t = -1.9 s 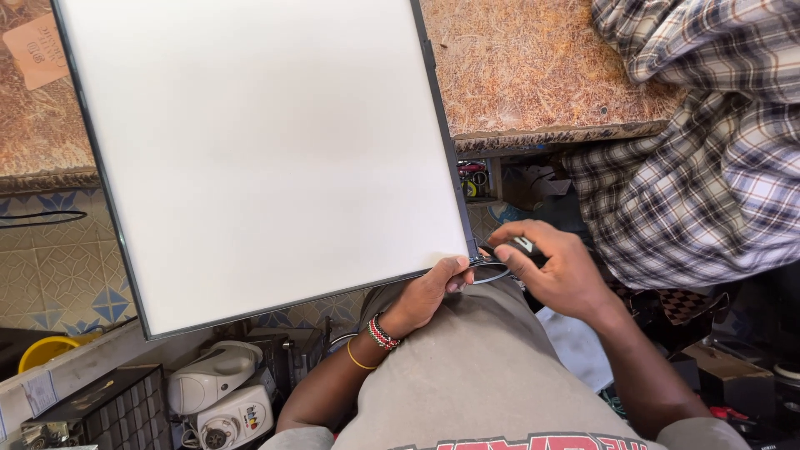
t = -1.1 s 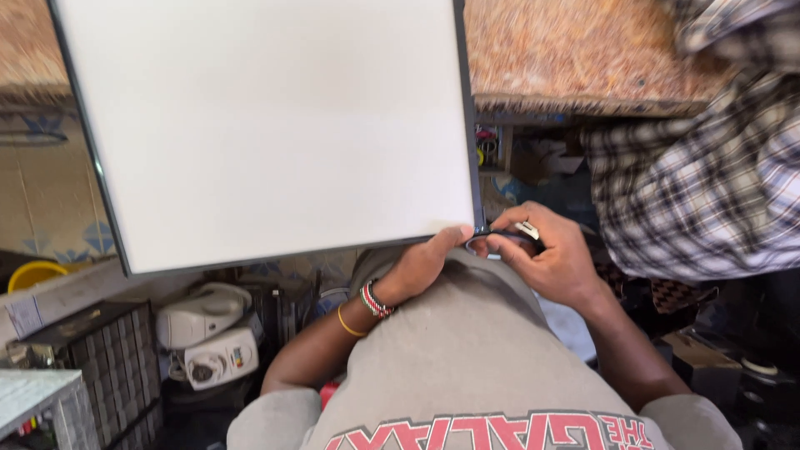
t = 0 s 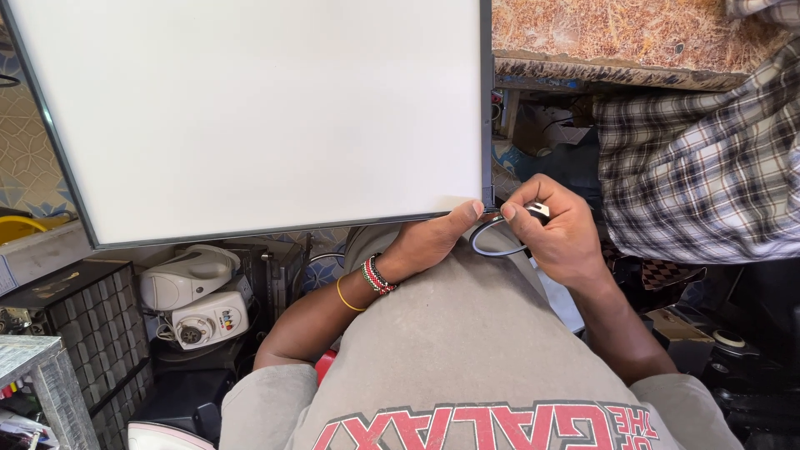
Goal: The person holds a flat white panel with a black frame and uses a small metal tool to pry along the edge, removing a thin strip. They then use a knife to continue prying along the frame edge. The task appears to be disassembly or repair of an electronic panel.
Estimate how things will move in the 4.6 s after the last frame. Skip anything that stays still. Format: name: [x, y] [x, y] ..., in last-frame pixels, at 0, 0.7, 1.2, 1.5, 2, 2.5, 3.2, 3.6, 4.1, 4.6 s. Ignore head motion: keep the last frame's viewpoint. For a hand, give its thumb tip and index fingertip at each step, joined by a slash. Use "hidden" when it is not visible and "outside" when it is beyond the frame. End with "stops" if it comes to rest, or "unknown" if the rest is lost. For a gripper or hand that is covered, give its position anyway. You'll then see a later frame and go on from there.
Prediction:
white panel with black frame: [265, 106] [265, 104] [261, 95] [262, 96] [258, 95] [258, 98] [250, 34] [248, 37] [242, 26] [233, 24]
thin roll of black tape: [500, 236] [481, 220] [474, 224] [468, 226] [466, 225] [467, 226] [468, 222] [467, 224] [469, 222] [461, 222]
small metal scalpel knife: [538, 209] [613, 154] hidden hidden hidden hidden hidden hidden hidden hidden
left hand: [486, 211]/[490, 200] [501, 226]/[507, 204] [477, 206]/[472, 243] [480, 209]/[467, 245] [478, 208]/[466, 242] [478, 208]/[483, 230] [479, 202]/[483, 228] [481, 201]/[489, 225] [476, 203]/[486, 223] [467, 198]/[480, 233]
right hand: [507, 203]/[506, 211] [603, 169]/[587, 151] [495, 223]/[499, 216] [506, 220]/[501, 209] [499, 217]/[497, 212] [496, 201]/[495, 211] [494, 210]/[496, 213] [521, 212]/[511, 198] [523, 210]/[511, 211] [631, 211]/[598, 204]

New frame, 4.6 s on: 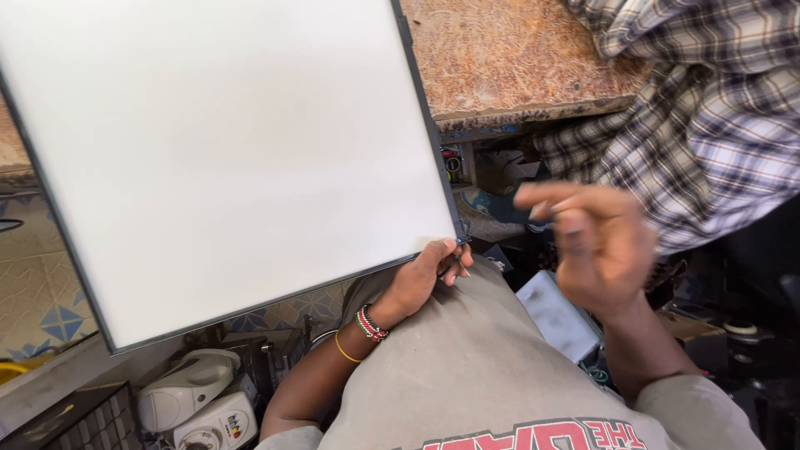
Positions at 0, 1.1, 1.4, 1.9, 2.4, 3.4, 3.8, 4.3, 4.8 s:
white panel with black frame: [225, 140] [250, 192] [254, 194] [261, 194] [259, 189] [246, 153] [238, 143] [235, 115] [225, 98]
thin roll of black tape: [448, 261] [448, 260] [451, 262] [451, 258] [451, 261] [506, 254] [536, 250] [508, 266] [466, 250]
small metal scalpel knife: hidden hidden hidden hidden [492, 201] [497, 211] [533, 198] [497, 201] [462, 187]
left hand: [447, 239]/[467, 267] [456, 240]/[465, 269] [456, 246]/[468, 268] [454, 241]/[466, 265] [452, 239]/[465, 263] [475, 238]/[469, 238] [451, 236]/[474, 254] [430, 282]/[442, 258] [321, 288]/[315, 277]
right hand: [571, 212]/[548, 215] [475, 236]/[469, 232] [468, 248]/[462, 245] [468, 233]/[466, 235] [503, 220]/[481, 220] [492, 236]/[489, 232] [538, 230]/[533, 224] [521, 217]/[507, 225] [485, 206]/[471, 207]

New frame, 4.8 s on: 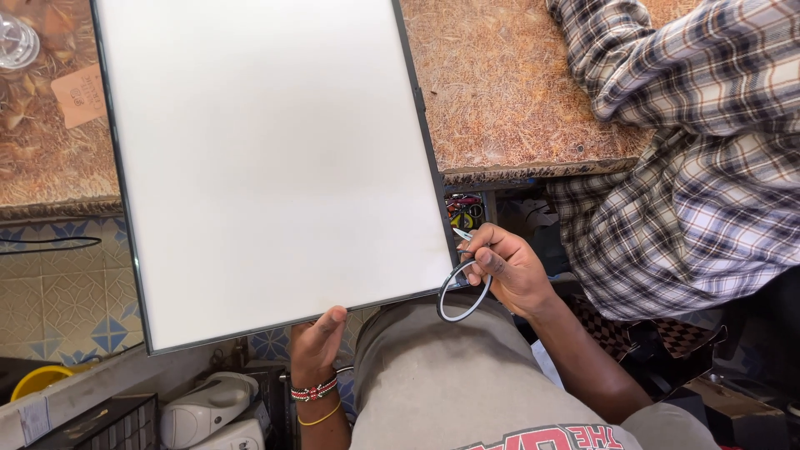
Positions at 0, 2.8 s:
white panel with black frame: [275, 150] [267, 309]
thin roll of black tape: [465, 291] [427, 57]
small metal scalpel knife: [464, 235] [397, 26]
left hand: [338, 319]/[334, 308] outside
right hand: [482, 253]/[472, 253] [401, 13]/[405, 23]

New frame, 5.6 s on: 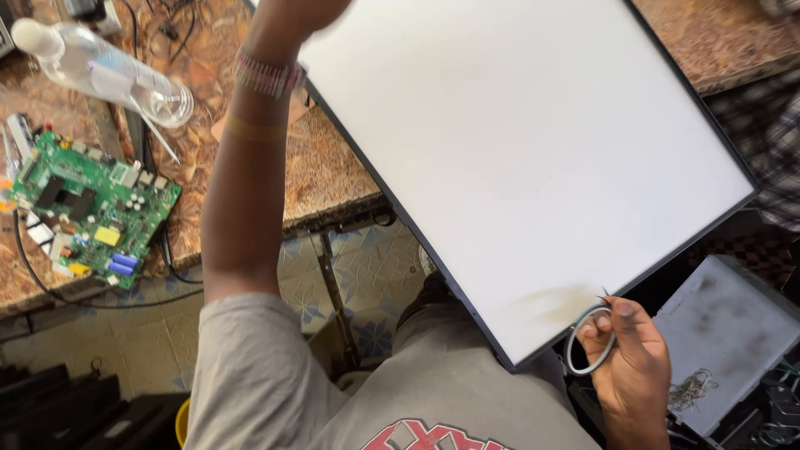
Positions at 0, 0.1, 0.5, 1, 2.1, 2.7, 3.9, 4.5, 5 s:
white panel with black frame: [525, 125] [518, 157] [518, 157] [518, 157] [518, 157] [517, 235] [512, 247] stops
thin roll of black tape: [591, 340] [585, 345] [583, 363] [545, 373] [473, 431] [492, 398] [486, 382] [469, 381] [468, 403]
small metal scalpel knife: [606, 296] [596, 297] [562, 307] [510, 326] [485, 393] [500, 359] [490, 341] [473, 349] [479, 364]
right hand: [623, 303]/[612, 306] [612, 306]/[597, 309] [579, 317]/[569, 327] [525, 332]/[519, 339] [485, 428]/[479, 418] [503, 397]/[503, 386] [488, 373]/[488, 362] [467, 380]/[467, 370] [481, 398]/[475, 389]

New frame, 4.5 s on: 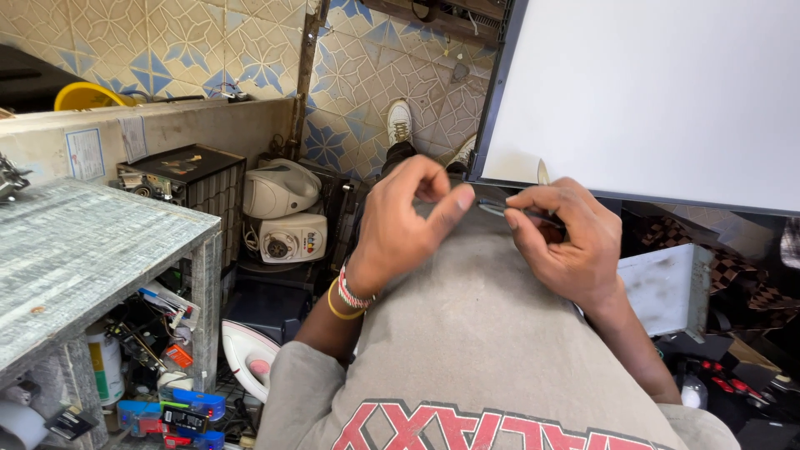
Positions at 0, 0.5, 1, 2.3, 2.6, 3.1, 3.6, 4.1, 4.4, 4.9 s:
thin roll of black tape: [506, 210] [499, 230] [503, 225] [507, 193] [510, 194] [510, 195] [517, 207] [519, 198] [515, 196] [527, 202]
small metal scalpel knife: [542, 175] [534, 197] [531, 196] [530, 165] [533, 163] [534, 165] [529, 174] [530, 162] [529, 161] [541, 166]
left hand: [473, 194]/[445, 195] [485, 237]/[487, 223] [491, 226]/[494, 219] [476, 179]/[473, 208] [477, 182]/[469, 208] [473, 179]/[473, 207] [457, 177]/[479, 206] [472, 185]/[482, 207] [482, 186]/[486, 211] [478, 182]/[463, 212]
right hand: [507, 207]/[514, 196] [507, 234]/[507, 222] [507, 227]/[506, 219] [505, 194]/[509, 189] [507, 194]/[514, 187] [508, 194]/[513, 190] [503, 204]/[506, 199] [502, 192]/[509, 187] [501, 191]/[510, 186] [512, 200]/[517, 190]

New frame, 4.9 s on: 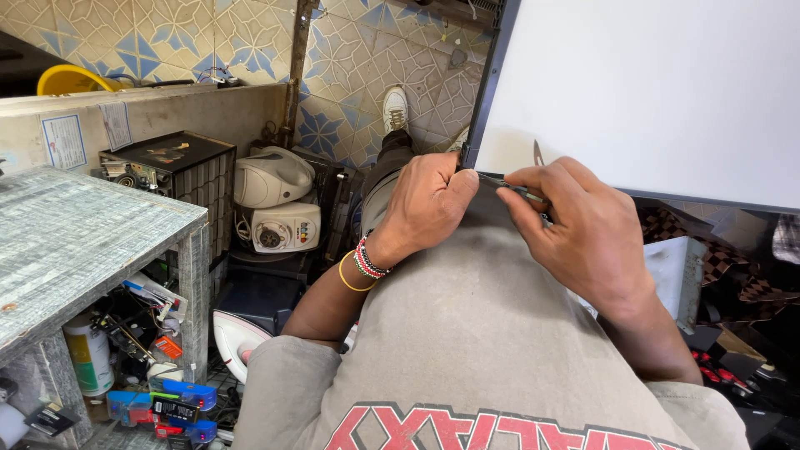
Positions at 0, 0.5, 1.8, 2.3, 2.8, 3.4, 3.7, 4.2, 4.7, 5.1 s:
white panel with black frame: [650, 85] [661, 80] [704, 60] [697, 65] [681, 65] [680, 63] [683, 68] [678, 69] stops
thin roll of black tape: [522, 193] [545, 199] [584, 208] [579, 202] [562, 202] stops
small metal scalpel knife: [538, 155] [563, 166] [576, 170] [577, 164] [572, 198] [578, 193] [574, 186] [571, 183] stops
left hand: [472, 171]/[455, 202] [473, 176]/[465, 205] [486, 191]/[507, 205] [483, 187]/[499, 203] [481, 180]/[500, 197] [481, 181]/[486, 206] stops
right hand: [506, 190]/[512, 180] [532, 190]/[532, 184] [557, 207]/[552, 197] [557, 199]/[552, 190] [579, 209]/[556, 215] [573, 209]/[567, 205] [581, 204]/[557, 194] [596, 200]/[556, 186] [592, 199]/[554, 185] [589, 202]/[555, 186]

